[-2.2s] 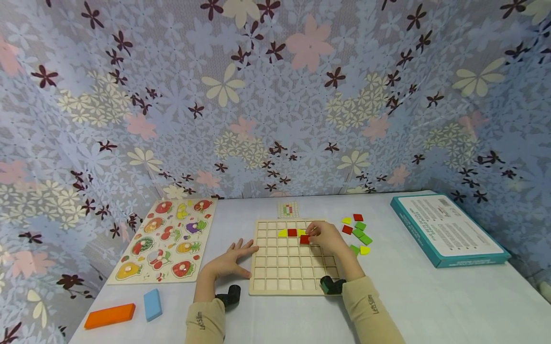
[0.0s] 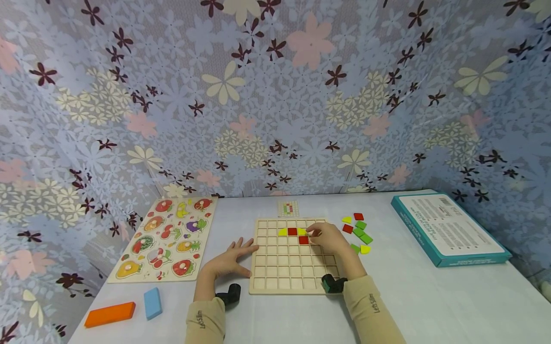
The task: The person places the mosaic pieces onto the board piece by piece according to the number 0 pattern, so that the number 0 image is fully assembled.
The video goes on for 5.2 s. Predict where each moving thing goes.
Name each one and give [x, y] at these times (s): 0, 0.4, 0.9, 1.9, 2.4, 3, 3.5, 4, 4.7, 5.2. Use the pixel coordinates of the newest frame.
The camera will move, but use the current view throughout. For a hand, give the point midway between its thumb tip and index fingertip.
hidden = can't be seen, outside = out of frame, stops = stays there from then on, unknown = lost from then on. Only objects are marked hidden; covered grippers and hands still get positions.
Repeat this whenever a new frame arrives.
red square tile: [348, 228] hidden hidden [346, 232] [345, 235] [346, 232] [341, 229] [331, 230] [322, 234] [314, 239]
right hand: [315, 235] [325, 230] [338, 229] [350, 231] [351, 234] [350, 230] [349, 227] [338, 227] [330, 229] [321, 235]

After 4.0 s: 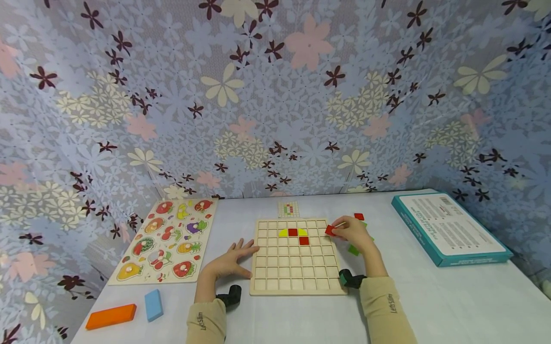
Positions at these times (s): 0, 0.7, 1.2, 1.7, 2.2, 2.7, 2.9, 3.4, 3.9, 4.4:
red square tile: [331, 230] [322, 234] [314, 240] [307, 247] stops
right hand: [339, 227] [330, 230] [321, 236] [316, 240] [314, 244] [314, 245] [314, 245] [316, 242] [321, 236] [338, 225]

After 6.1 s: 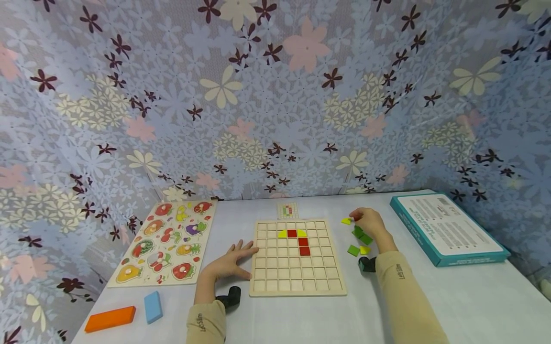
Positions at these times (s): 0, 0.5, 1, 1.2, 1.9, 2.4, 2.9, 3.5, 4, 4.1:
red square tile: [355, 217] [355, 217] [353, 217] [353, 217] [353, 216] [348, 216] [340, 222] [330, 225] [327, 231] [326, 232]
right hand: [358, 218] [357, 217] [356, 219] [356, 218] [358, 218] [351, 218] [345, 220] [335, 220] [332, 226] [331, 227]

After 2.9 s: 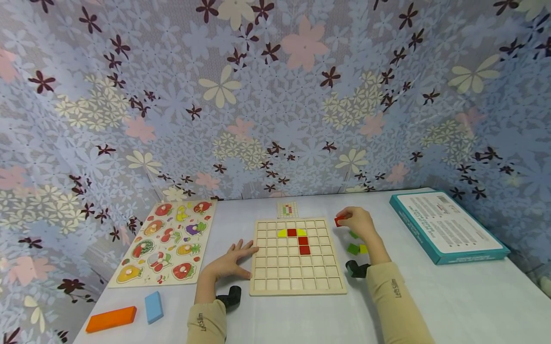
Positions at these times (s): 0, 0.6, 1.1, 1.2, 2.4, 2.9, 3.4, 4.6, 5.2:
red square tile: [339, 221] [330, 224] [326, 229] [325, 230] [307, 254] [306, 260] stops
right hand: [344, 219] [335, 219] [331, 225] [330, 226] [315, 247] [314, 254] [315, 253] [342, 237] [362, 247]

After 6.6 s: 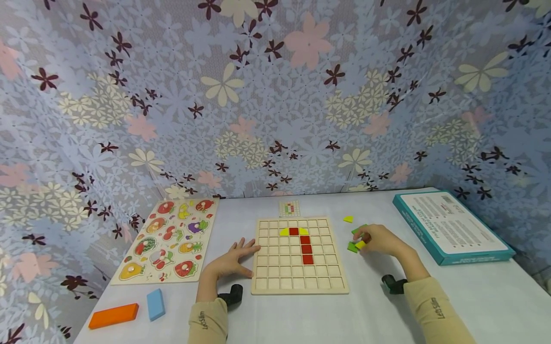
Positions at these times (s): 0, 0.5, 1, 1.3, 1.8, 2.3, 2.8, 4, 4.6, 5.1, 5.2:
yellow quarter-circle tile: [361, 245] [352, 244] [342, 246] [335, 248] [325, 253] [315, 260] [310, 267] stops
right hand: [363, 245] [357, 243] [348, 244] [340, 245] [329, 249] [320, 256] [318, 262] [321, 260] [338, 245] [353, 241] [355, 242]

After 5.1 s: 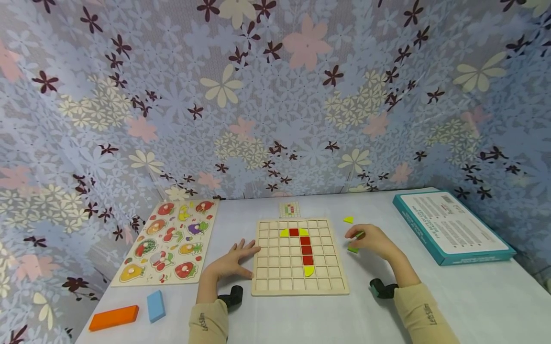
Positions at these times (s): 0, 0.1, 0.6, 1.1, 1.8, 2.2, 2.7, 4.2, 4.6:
green square tile: [353, 248] [353, 248] [352, 248] [354, 251] [347, 241] [343, 239] [333, 244] [298, 267] [298, 270]
right hand: [353, 241] [355, 242] [358, 248] [360, 251] [352, 240] [349, 237] [340, 240] [304, 260] [304, 265]

